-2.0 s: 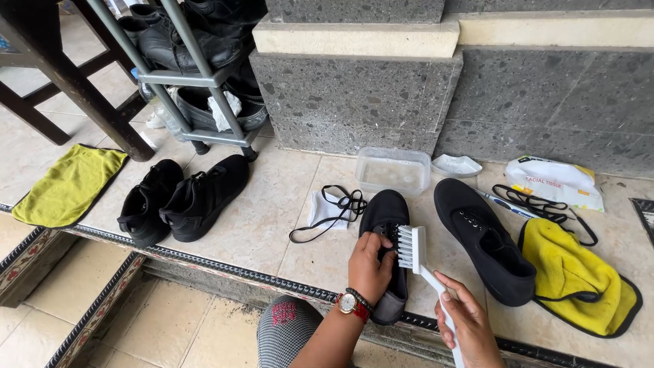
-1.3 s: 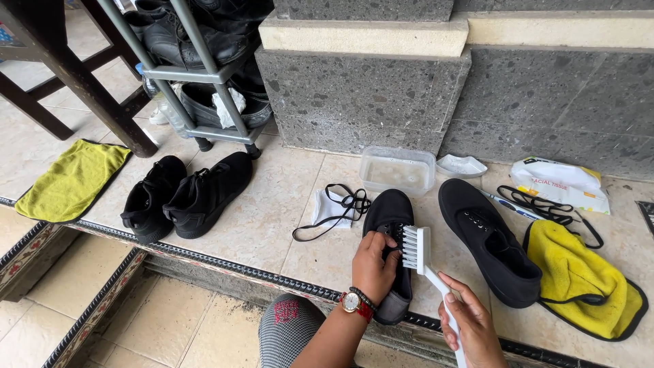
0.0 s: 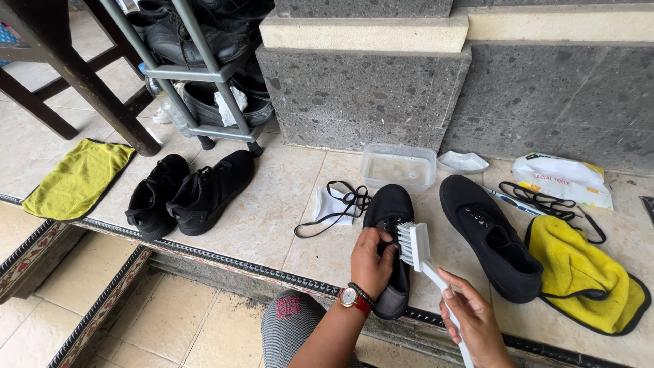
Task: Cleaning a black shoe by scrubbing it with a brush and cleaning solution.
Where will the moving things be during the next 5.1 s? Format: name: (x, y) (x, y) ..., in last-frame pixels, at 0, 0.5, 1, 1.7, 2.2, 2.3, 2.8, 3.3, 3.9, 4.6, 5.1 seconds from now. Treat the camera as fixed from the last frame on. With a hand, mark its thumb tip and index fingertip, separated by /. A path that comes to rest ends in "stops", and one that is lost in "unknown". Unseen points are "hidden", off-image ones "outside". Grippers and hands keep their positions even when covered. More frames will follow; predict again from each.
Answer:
white scrub brush: (430, 272) (430, 255) (437, 260) (425, 253) (438, 260) (428, 252) (446, 273) (430, 256) (421, 261) (424, 276) (419, 267)
left hand: (390, 246)/(387, 241) (388, 246)/(385, 240) (384, 244)/(381, 239) (381, 243)/(378, 238) (381, 242)/(377, 237) (382, 243)/(378, 237) (385, 244)/(387, 238) (396, 246)/(391, 242) (382, 243)/(380, 237) (380, 242)/(380, 236) (377, 241)/(377, 237)
right hand: (445, 292)/(438, 270) (444, 275)/(437, 252) (453, 286)/(447, 259) (439, 277)/(434, 251) (452, 285)/(447, 259) (441, 276)/(438, 251) (461, 300)/(458, 272) (440, 275)/(438, 252) (433, 282)/(428, 259) (437, 299)/(432, 273) (431, 290)/(425, 265)

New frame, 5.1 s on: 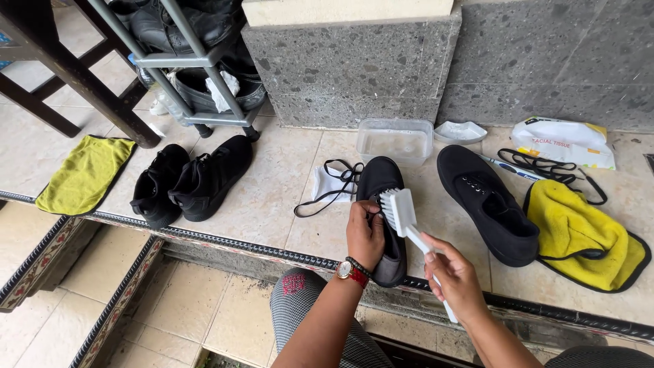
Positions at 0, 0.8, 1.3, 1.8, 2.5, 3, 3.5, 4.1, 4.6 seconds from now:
white scrub brush: (417, 238) (441, 254) (428, 220) (431, 256) (429, 257) (416, 219) (440, 272) (430, 257) (431, 158)
right hand: (429, 259)/(423, 236) (455, 271)/(447, 249) (440, 238)/(435, 215) (449, 272)/(438, 250) (444, 277)/(435, 252) (429, 238)/(422, 215) (458, 289)/(446, 266) (447, 272)/(437, 251) (436, 169)/(436, 151)

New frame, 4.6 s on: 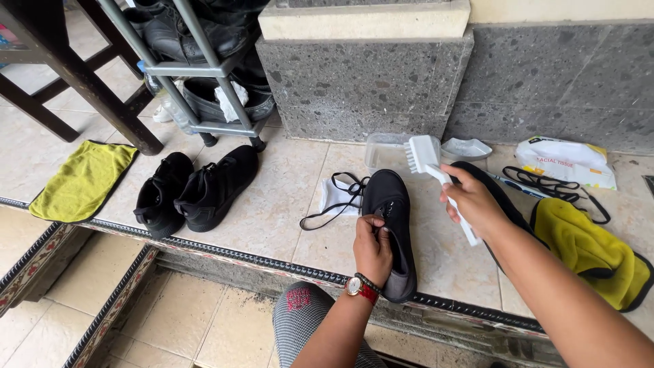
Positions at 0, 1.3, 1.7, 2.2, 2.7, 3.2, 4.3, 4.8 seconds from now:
white scrub brush: (439, 175) (428, 167) (426, 171) (427, 158) (430, 132) (425, 152) (444, 294) (422, 266)
right hand: (445, 186)/(444, 168) (431, 173)/(428, 162) (430, 175)/(426, 165) (435, 165)/(429, 152) (438, 148)/(433, 129) (433, 161)/(426, 149) (467, 309)/(450, 290) (437, 289)/(428, 266)

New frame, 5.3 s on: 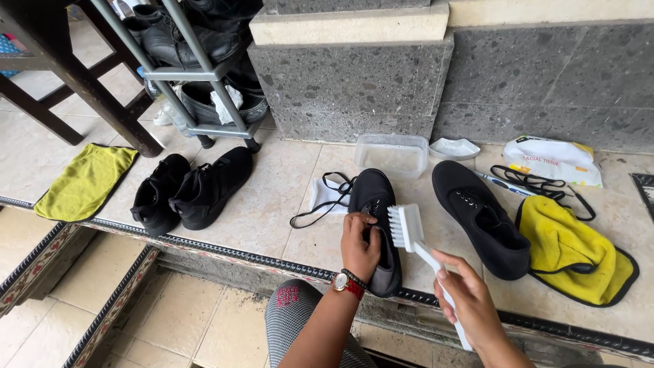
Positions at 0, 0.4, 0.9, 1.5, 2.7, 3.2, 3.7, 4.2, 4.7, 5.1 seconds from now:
white scrub brush: (426, 256) (425, 280) (403, 229) (432, 276) (405, 231) (424, 278) (405, 232) (422, 251) (415, 254) (436, 297)
right hand: (440, 274)/(431, 253) (442, 298)/(430, 277) (417, 246)/(409, 229) (448, 298)/(438, 275) (419, 245)/(410, 229) (441, 292)/(429, 272) (417, 245)/(409, 229) (440, 267)/(430, 246) (429, 268)/(419, 250) (454, 314)/(439, 293)

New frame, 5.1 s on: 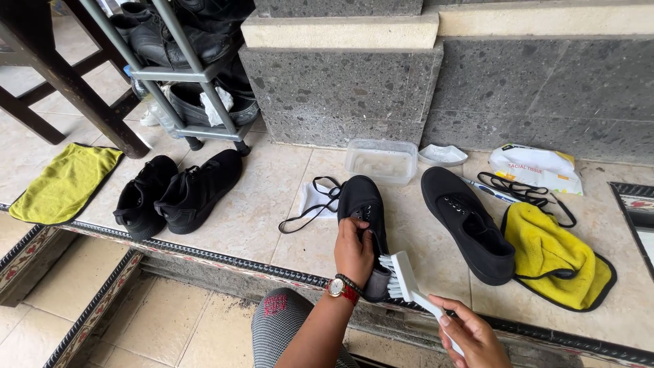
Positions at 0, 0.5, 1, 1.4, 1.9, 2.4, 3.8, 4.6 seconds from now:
white scrub brush: (424, 303) (453, 299) (455, 296) (460, 290) (421, 262) (434, 265) (402, 147) (407, 159)
black canvas shoe: (366, 234) (365, 233) (365, 231) (364, 227) (358, 224) (354, 219) (352, 208) (351, 205)
left hand: (366, 232)/(364, 228) (396, 276)/(378, 267) (384, 299)/(378, 273) (389, 280)/(376, 263) (393, 272)/(386, 261) (389, 267)/(379, 255) (389, 253)/(382, 240) (380, 249)/(375, 230)
right hand: (441, 319)/(427, 298) (473, 322)/(462, 298) (471, 321)/(464, 294) (478, 317)/(469, 289) (435, 293)/(429, 261) (453, 293)/(444, 261) (404, 154)/(402, 142) (414, 168)/(409, 157)

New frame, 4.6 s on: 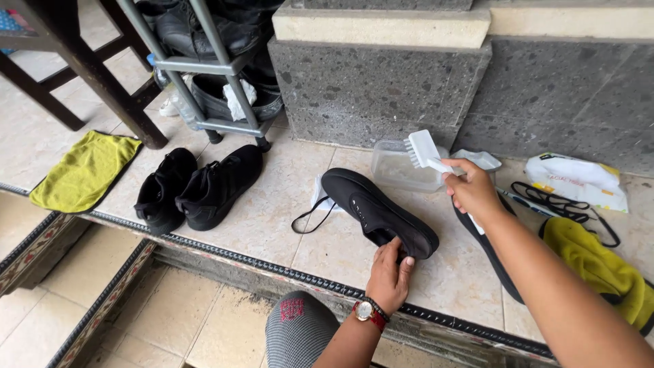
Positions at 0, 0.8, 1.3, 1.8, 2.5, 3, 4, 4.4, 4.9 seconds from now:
white scrub brush: (440, 167) (453, 274) (443, 257) (461, 272) (452, 268) (464, 288) (424, 243) (457, 284) (434, 265)
left hand: (409, 260)/(402, 239) (407, 259)/(402, 238) (405, 258)/(399, 238) (405, 258)/(401, 237) (405, 259)/(401, 239) (408, 260)/(396, 236) (407, 263)/(390, 231) stops
right hand: (448, 177)/(442, 164) (469, 296)/(460, 271) (454, 282)/(450, 252) (472, 303)/(469, 270) (462, 301)/(461, 267) (477, 321)/(472, 286) (437, 267)/(429, 238) (477, 314)/(467, 282) (447, 293)/(440, 261)

